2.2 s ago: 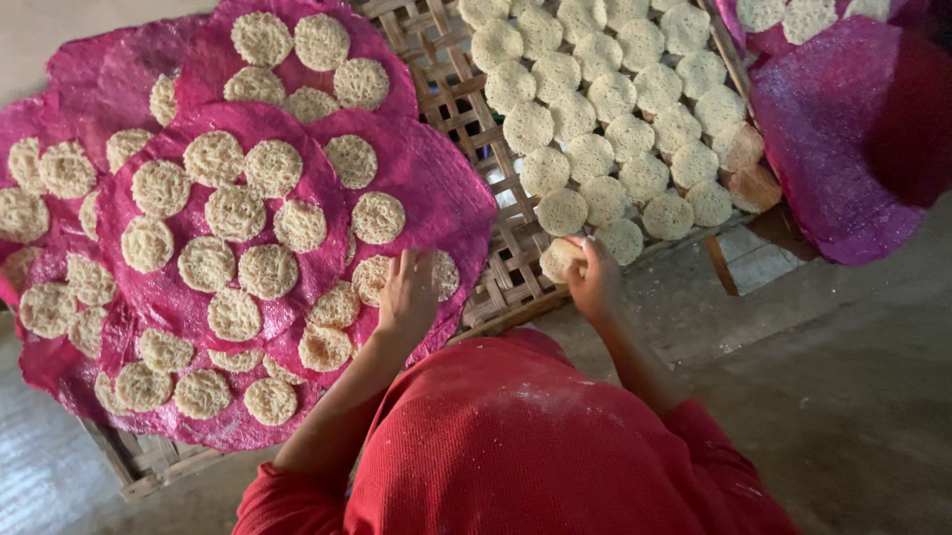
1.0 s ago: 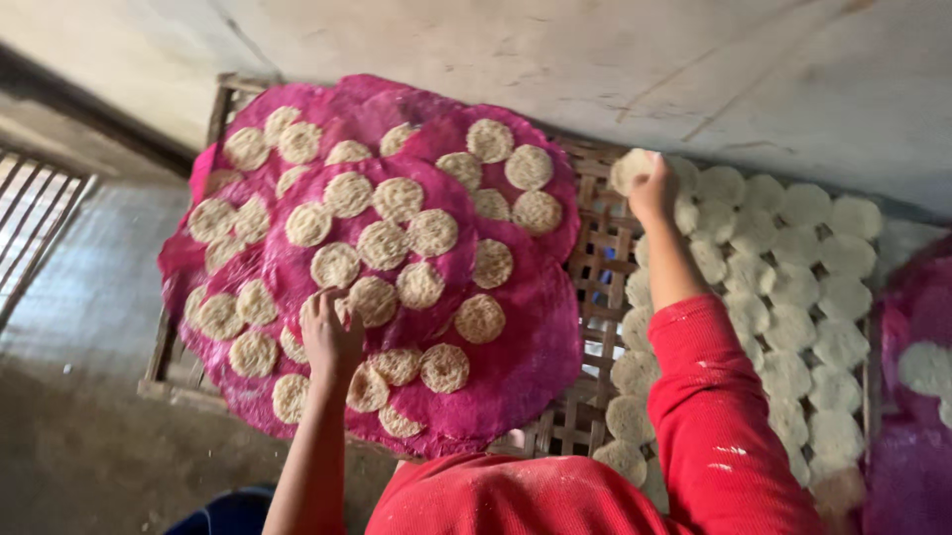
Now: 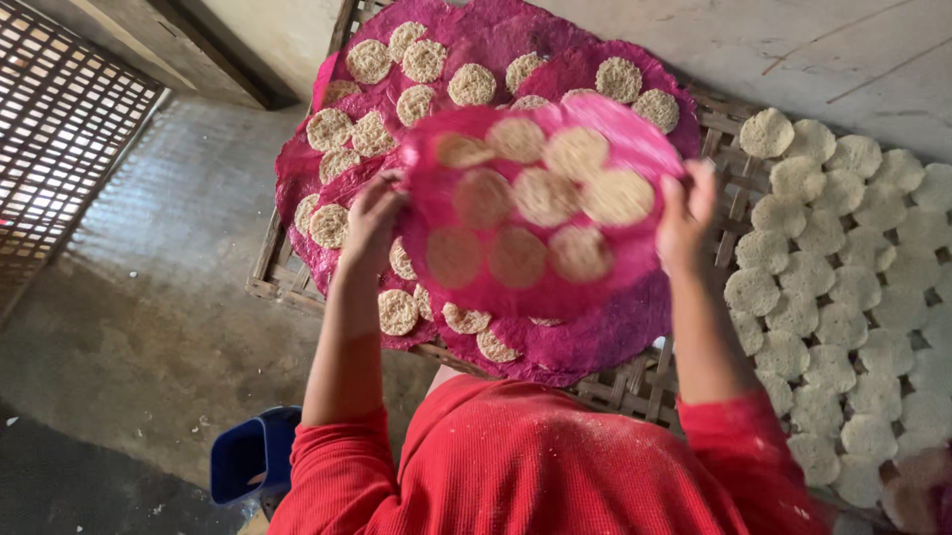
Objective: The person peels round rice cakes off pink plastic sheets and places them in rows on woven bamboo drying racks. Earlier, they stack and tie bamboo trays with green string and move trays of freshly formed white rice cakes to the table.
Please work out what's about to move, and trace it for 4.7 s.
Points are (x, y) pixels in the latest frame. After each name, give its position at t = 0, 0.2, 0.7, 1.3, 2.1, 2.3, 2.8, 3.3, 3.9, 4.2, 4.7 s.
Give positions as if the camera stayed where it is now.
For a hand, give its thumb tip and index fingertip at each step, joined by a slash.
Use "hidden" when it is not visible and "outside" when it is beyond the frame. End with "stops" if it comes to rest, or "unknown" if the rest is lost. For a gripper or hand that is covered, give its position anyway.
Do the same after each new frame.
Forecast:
pink plastic sheet with rice cakes: (538, 205) (564, 268) (554, 260) outside hidden hidden hidden hidden outside outside hidden
pink plastic sheet with rice cakes: (567, 285) (567, 285) (567, 285) (567, 285) (567, 285) (528, 279) (537, 264) (591, 154) (607, 142) (879, 134) outside
left hand: (405, 196)/(409, 187) (465, 266)/(461, 239) (477, 229)/(469, 213) (461, 221)/(449, 219) (455, 221)/(435, 197) (454, 222)/(447, 216) (463, 216)/(473, 216) (488, 160)/(483, 139) (432, 216)/(432, 200) (430, 207)/(434, 193) (514, 190)/(521, 173)
right hand: (671, 177)/(681, 164) (667, 273)/(677, 270) (654, 243)/(659, 235) outside (640, 286)/(647, 271) (617, 266)/(635, 258) (661, 254)/(660, 255) (678, 174)/(710, 167) (689, 113)/(689, 106) outside outside

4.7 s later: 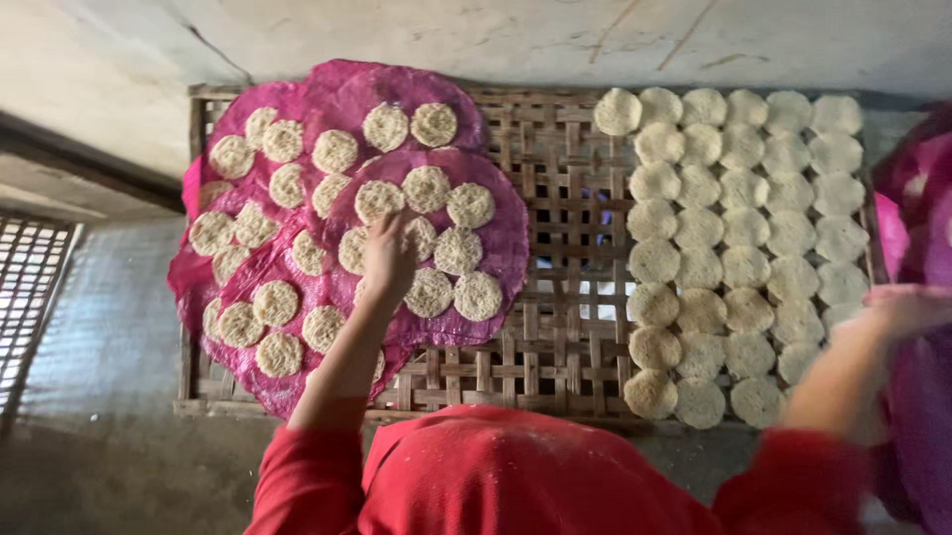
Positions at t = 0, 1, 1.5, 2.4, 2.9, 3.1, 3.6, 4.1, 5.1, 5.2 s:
pink plastic sheet with rice cakes: (792, 138) outside stops
round rice cake: (470, 205) (536, 234) (542, 238) (618, 162) (611, 154) stops
round rice cake: (425, 189) (425, 189) (425, 189) (425, 189) (433, 197) (514, 212) (607, 197) stops
round rice cake: (457, 250) (457, 250) (457, 250) (457, 250) (457, 250) (457, 250) (457, 250) (469, 259) (609, 234) (607, 233)
left hand: (411, 230)/(414, 212) (497, 218)/(503, 204) (425, 204)/(405, 174) (423, 193)/(415, 187) (444, 201)/(442, 201) (510, 228)/(509, 215) (451, 260)/(454, 245) (488, 261)/(480, 258) (408, 234)/(390, 225) (410, 229)/(393, 224)
right hand: outside (560, 210)/(546, 218) (544, 230)/(558, 213) (630, 146)/(642, 130) (598, 160)/(607, 137) (521, 216)/(504, 228) (608, 190)/(622, 169) (531, 257)/(519, 257) (611, 233)/(627, 200) (595, 235)/(613, 207)

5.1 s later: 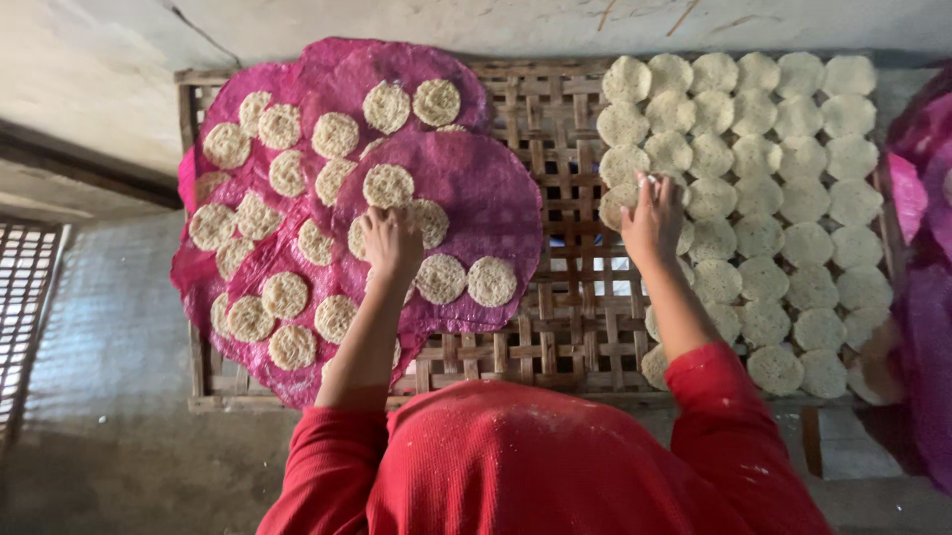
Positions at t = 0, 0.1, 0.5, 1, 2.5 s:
round rice cake: (424, 223) (424, 223) (456, 222) (595, 251) (625, 248)
round rice cake: (491, 281) (491, 281) (491, 281) (491, 281) (624, 292)
left hand: (413, 218)/(394, 209) (415, 212)/(397, 208) (465, 221)/(452, 208) (487, 295)/(486, 261) (434, 270)/(427, 252)
right hand: (622, 207)/(638, 173) (606, 209)/(625, 180) (486, 236)/(483, 237) (590, 248)/(603, 238) (627, 292)/(646, 271)

